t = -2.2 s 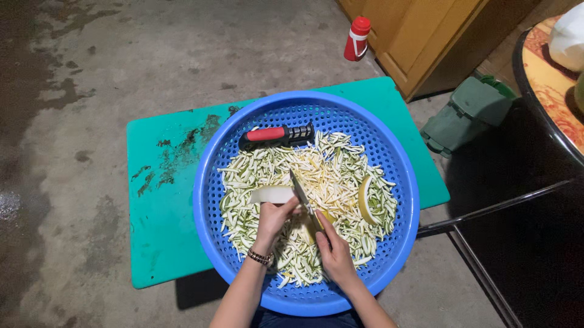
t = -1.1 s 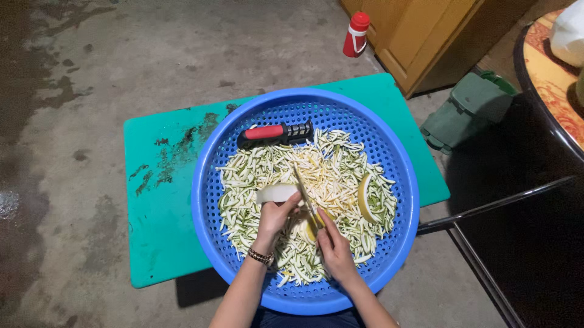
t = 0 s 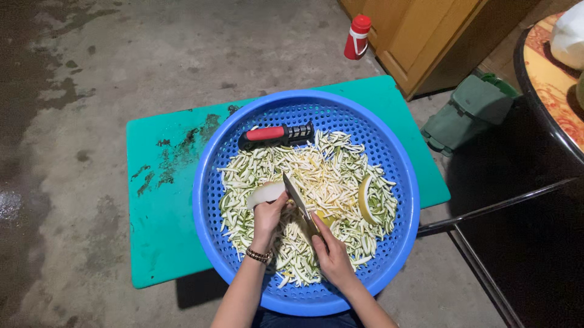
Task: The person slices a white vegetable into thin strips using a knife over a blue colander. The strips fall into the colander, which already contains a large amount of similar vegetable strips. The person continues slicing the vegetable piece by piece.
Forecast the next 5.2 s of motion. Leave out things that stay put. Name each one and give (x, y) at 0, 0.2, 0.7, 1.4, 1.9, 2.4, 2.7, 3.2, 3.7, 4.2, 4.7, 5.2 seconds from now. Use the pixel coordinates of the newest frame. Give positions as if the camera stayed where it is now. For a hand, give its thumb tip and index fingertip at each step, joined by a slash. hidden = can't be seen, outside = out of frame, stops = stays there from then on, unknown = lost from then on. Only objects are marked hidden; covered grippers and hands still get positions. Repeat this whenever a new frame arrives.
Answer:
kitchen knife: (300, 202) (303, 201) (305, 200) (312, 199) (302, 201) (311, 198) (302, 202) (305, 199) (307, 199) (306, 199) (305, 199) (312, 197)
white vegetable piece: (267, 193) (271, 195) (275, 194) (287, 198) (271, 192) (283, 195) (270, 194) (275, 195) (280, 198) (275, 192) (277, 197) (290, 204)
left hand: (284, 193)/(281, 187) (293, 196)/(296, 204) (293, 197)/(295, 209) (302, 201)/(302, 200) (289, 193)/(293, 200) (300, 199)/(301, 209) (287, 192)/(284, 187) (293, 194)/(290, 187) (299, 200)/(302, 203) (293, 193)/(299, 201) (295, 199)/(301, 206) (308, 209)/(306, 205)
right hand: (315, 238)/(315, 215) (318, 235)/(318, 213) (318, 235)/(318, 213) (323, 231)/(323, 209) (316, 236)/(316, 213) (323, 231)/(322, 209) (316, 236)/(317, 213) (319, 234)/(319, 211) (321, 231)/(321, 209) (319, 233)/(320, 210) (319, 234)/(319, 211) (323, 230)/(323, 206)

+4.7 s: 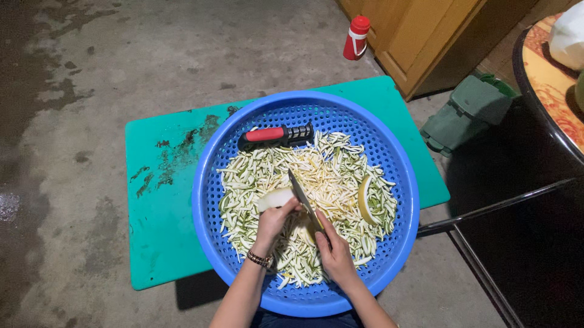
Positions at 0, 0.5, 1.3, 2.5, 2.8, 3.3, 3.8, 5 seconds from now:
kitchen knife: (304, 200) (311, 197) (318, 196) (295, 206) (295, 207) (314, 196) (299, 203) (315, 196)
white vegetable piece: (276, 198) (289, 204) (281, 196) (261, 191) (260, 191) (294, 202) (271, 193) (293, 202)
left hand: (294, 200)/(300, 207) (308, 210)/(305, 205) (295, 193)/(290, 184) (275, 188)/(270, 179) (274, 187)/(267, 179) (307, 203)/(303, 194) (285, 193)/(279, 183) (305, 201)/(299, 198)
right hand: (318, 234)/(319, 212) (322, 230)/(323, 207) (326, 229)/(323, 209) (312, 238)/(310, 218) (311, 238)/(309, 219) (324, 227)/(325, 206) (315, 235)/(314, 215) (325, 227)/(323, 206)

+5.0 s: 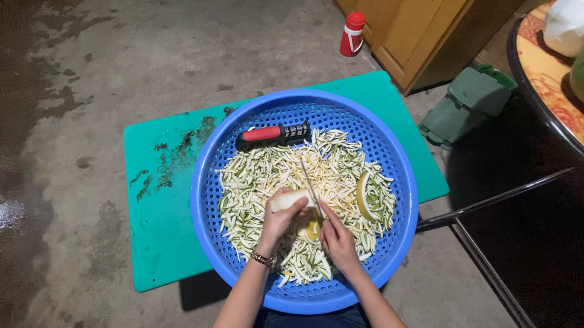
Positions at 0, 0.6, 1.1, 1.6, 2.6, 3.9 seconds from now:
kitchen knife: (313, 193) (316, 190) (299, 198) (310, 193) stops
white vegetable piece: (291, 200) (296, 204) (271, 192) (290, 201) stops
left hand: (303, 199)/(297, 196) (311, 206)/(308, 203) (287, 191)/(280, 184) (305, 201)/(301, 199) (300, 197)/(296, 196) (304, 202)/(299, 201)
right hand: (324, 224)/(321, 204) (325, 224)/(323, 203) (315, 232)/(313, 211) (323, 226)/(321, 205) stops

